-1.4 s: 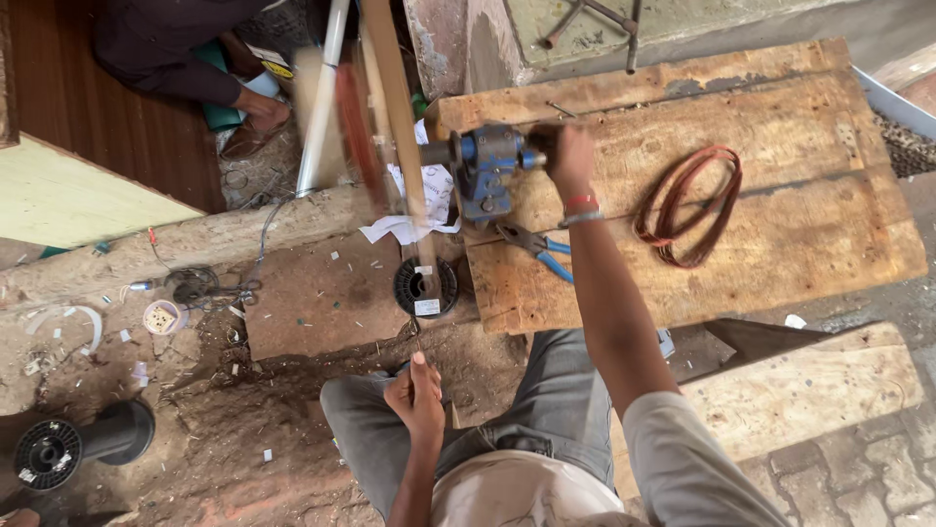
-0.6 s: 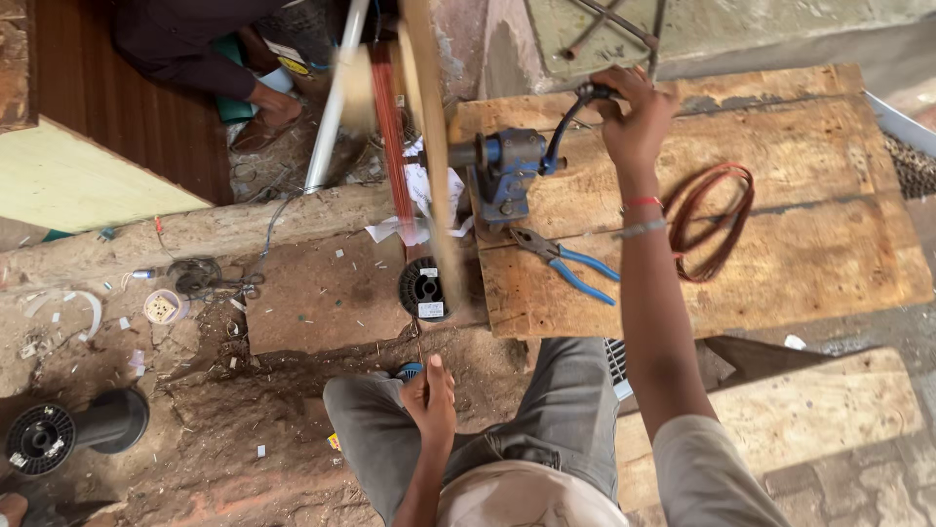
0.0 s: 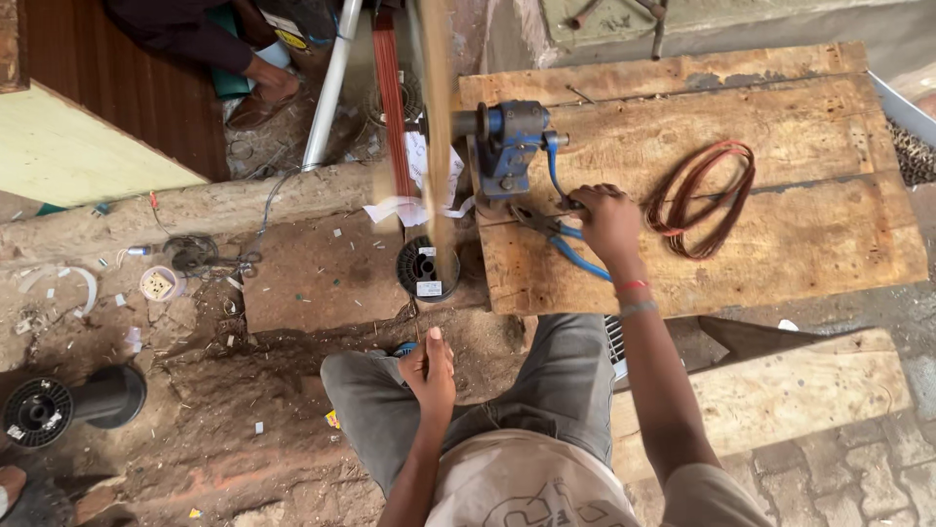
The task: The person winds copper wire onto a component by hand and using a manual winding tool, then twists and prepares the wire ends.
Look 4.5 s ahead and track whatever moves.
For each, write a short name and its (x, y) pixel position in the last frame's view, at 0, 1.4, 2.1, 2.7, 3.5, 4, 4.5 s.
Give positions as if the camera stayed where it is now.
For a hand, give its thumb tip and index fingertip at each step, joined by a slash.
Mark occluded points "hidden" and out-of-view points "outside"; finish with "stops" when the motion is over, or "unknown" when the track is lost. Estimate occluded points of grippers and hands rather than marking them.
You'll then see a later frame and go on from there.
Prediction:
blue winder crank with black handle: (588, 202) (636, 149) (575, 137) (589, 179) stops
wooden winding arm with cylindrical pegs: (431, 124) (431, 113) (438, 119) (434, 145) (446, 73) (430, 145) (435, 159)
copper wire coil: (392, 117) (391, 92) (402, 113) (401, 150) stops
left hand: (433, 335)/(442, 368) (427, 333)/(443, 369) (424, 274)/(424, 314) (403, 234)/(344, 200) (378, 99)/(395, 106) (369, 130)/(374, 113) (374, 140)/(382, 121)
right hand: (578, 210)/(571, 196) (623, 151)/(616, 138) (565, 141)/(561, 133) (543, 190)/(531, 163) (391, 108)/(374, 91) (381, 111)/(380, 103) (377, 115)/(386, 128)

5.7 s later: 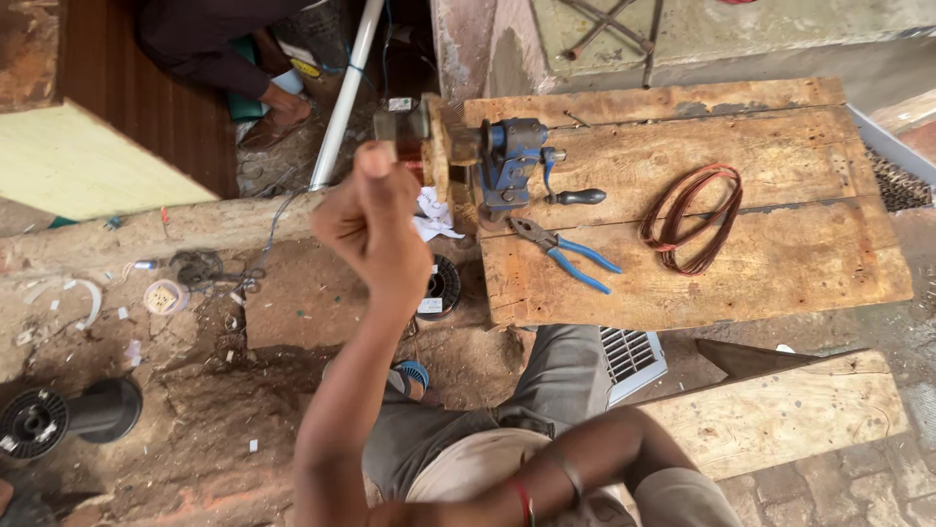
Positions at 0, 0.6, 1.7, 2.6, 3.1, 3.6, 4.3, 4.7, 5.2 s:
wooden winding arm with cylindrical pegs: (436, 149) (436, 149) (448, 100) (447, 114) stops
copper wire coil: (411, 151) (411, 151) (404, 127) (382, 146) (445, 309) (472, 300) (500, 327) (491, 321) (473, 314)
left hand: (375, 171)/(402, 200) (413, 189)/(420, 193) (428, 23)/(408, 53) (362, 21)/(364, 52) (406, 247)/(415, 289) (459, 291)/(459, 285) (465, 290)/(475, 275) (457, 276)/(471, 262) (453, 289)/(465, 284)
right hand: (496, 291)/(487, 305) (506, 141)/(500, 132) (426, 206)/(406, 208) (395, 206)/(388, 200) (435, 277)/(437, 293) (474, 306)/(478, 284) (499, 257)/(501, 256) (501, 270)/(482, 265) (477, 283)/(489, 281)

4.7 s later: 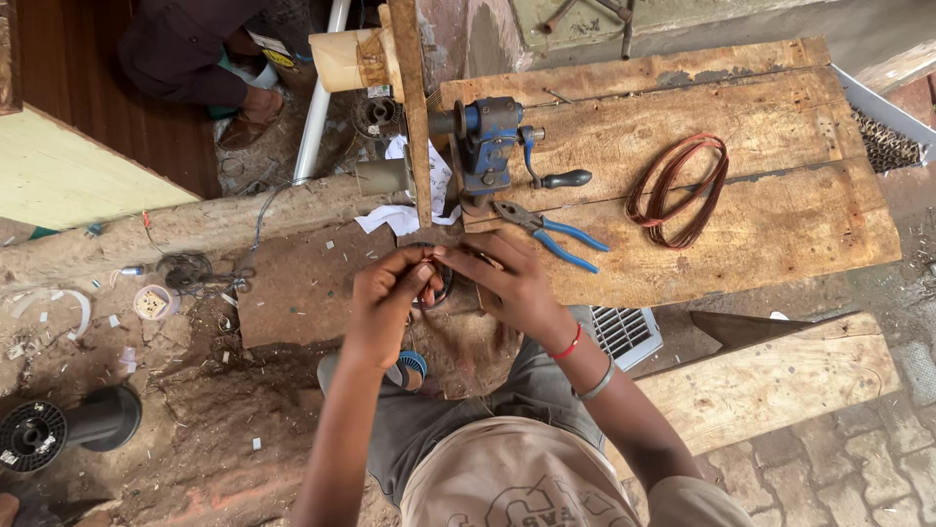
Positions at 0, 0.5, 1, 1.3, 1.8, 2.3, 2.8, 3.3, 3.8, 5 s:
blue winder crank with black handle: (566, 179) (566, 179) (566, 179) (566, 179) (566, 179) (571, 181) (587, 187) (590, 69) (553, 72) (572, 53)
copper wire coil: (465, 310) (448, 304) (453, 300) (464, 284) (681, 184) stops
copper wire coil: hidden hidden hidden hidden hidden hidden hidden hidden (380, 141) (379, 101)
left hand: (430, 266)/(443, 251) (426, 281)/(437, 275) (424, 279)/(430, 276) (359, 232)/(361, 226) (374, 162)/(337, 148) (375, 194)/(385, 191) (420, 315)/(438, 338) (422, 319)/(438, 342) (423, 310)/(440, 334) (425, 318)/(441, 350)
right hand: (468, 258)/(450, 255) (448, 273)/(461, 269) (464, 295)/(468, 306) (568, 317)/(547, 312) (649, 204)/(663, 183) (528, 160)/(531, 170) (535, 162)/(545, 179) (576, 27)/(576, 39) (534, 77)/(541, 60) (564, 55)/(556, 34)

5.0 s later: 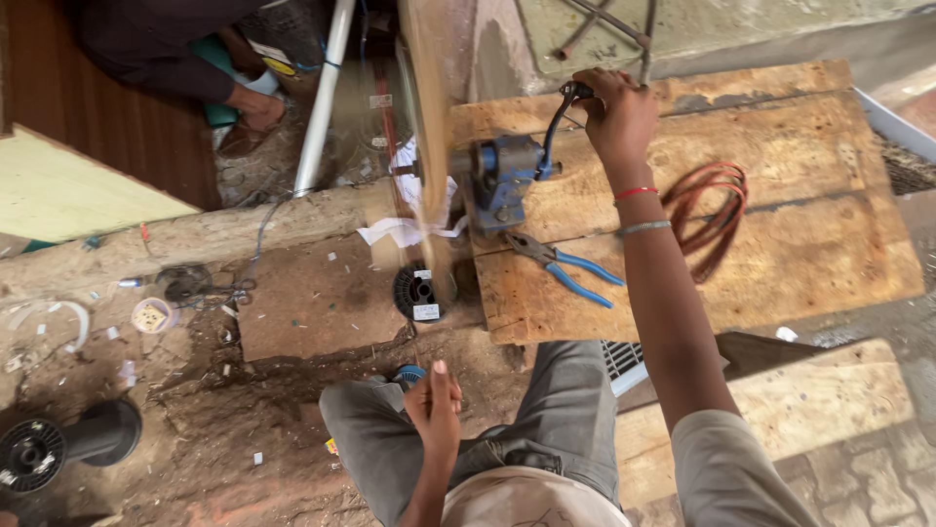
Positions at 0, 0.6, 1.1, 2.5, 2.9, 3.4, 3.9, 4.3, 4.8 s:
blue winder crank with black handle: (594, 89) (588, 242) (612, 106) (565, 106) (580, 230) (616, 121) (565, 185) (620, 230) (573, 101)
wooden winding arm with cylindrical pegs: (427, 154) (425, 175) (427, 165) (428, 166) (424, 171) (426, 161) (413, 156) (428, 180) (431, 162)
copper wire coil: (390, 139) (393, 165) (396, 164) (397, 164) (392, 142) (398, 144) (392, 139) (394, 146) (400, 161)
right hand: (586, 94)/(579, 74) (581, 240)/(569, 235) (606, 115)/(598, 91) (565, 107)/(555, 96) (575, 230)/(563, 222) (617, 125)/(606, 99) (560, 180)/(550, 173) (627, 211)/(605, 212) (557, 103)/(559, 91)

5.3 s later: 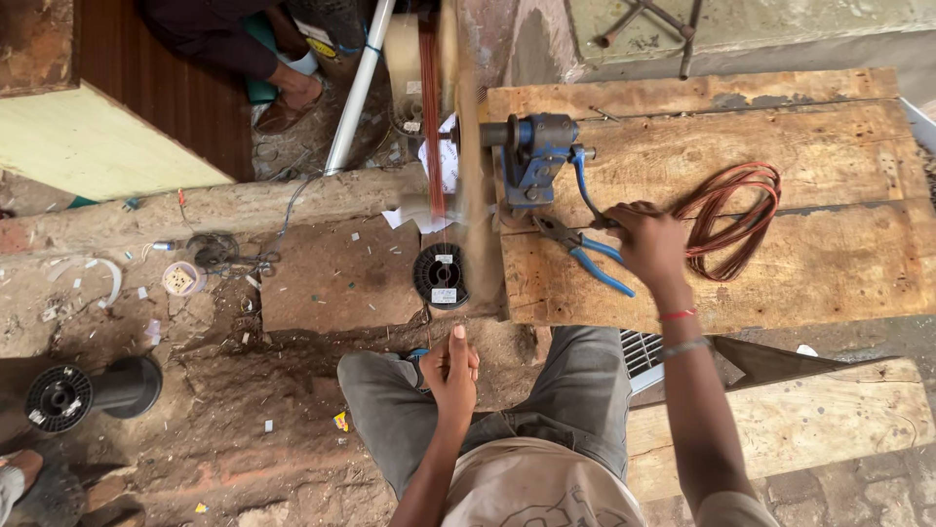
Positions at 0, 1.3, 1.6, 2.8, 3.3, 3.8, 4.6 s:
blue winder crank with black handle: (622, 221) (654, 189) (634, 73) (625, 75) (603, 206) (656, 102) (628, 221)
right hand: (611, 226)/(603, 217) (658, 191)/(640, 177) (633, 77)/(626, 59) (625, 71)/(616, 57) (601, 207)/(586, 205) (655, 94)/(647, 84) (620, 224)/(616, 212)

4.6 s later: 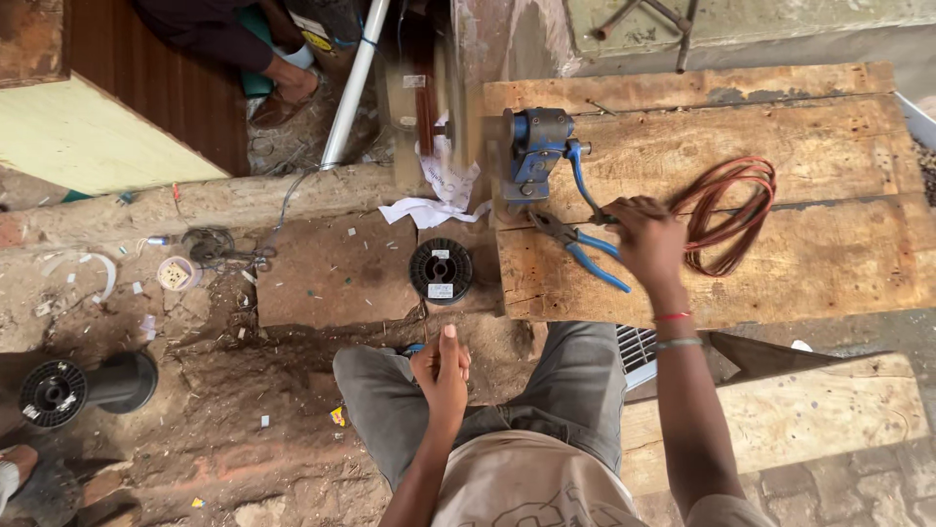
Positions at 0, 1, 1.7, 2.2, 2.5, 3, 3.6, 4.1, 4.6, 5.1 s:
blue winder crank with black handle: (620, 218) (601, 205) (610, 70) (606, 217) (664, 156) (592, 108) (593, 189) (602, 188) (622, 187) hidden
wooden winding arm with cylindrical pegs: (453, 124) (457, 133) (462, 133) (465, 134) (462, 128) (460, 128) (465, 154) (477, 119) (467, 72) (408, 128)
copper wire coil: (426, 110) (423, 116) (429, 127) (429, 123) (430, 117) (430, 118) (438, 149) (443, 134) hidden hidden
left hand: (448, 331)/(462, 363) (452, 325)/(467, 360) (459, 330)/(463, 364) (455, 326)/(466, 358) (448, 331)/(456, 368) (443, 285)/(453, 323) (435, 237)/(447, 253) (448, 155)/(447, 130) (412, 99)/(418, 73) (408, 113)/(406, 89)
right hand: (612, 222)/(608, 209) (594, 210)/(582, 196) (605, 72)/(598, 58) (598, 220)/(592, 207) (649, 152)/(642, 131) (574, 99)/(580, 97) (578, 202)/(579, 182) (516, 96)/(511, 88) (433, 100)/(424, 78) (444, 104)/(444, 88)

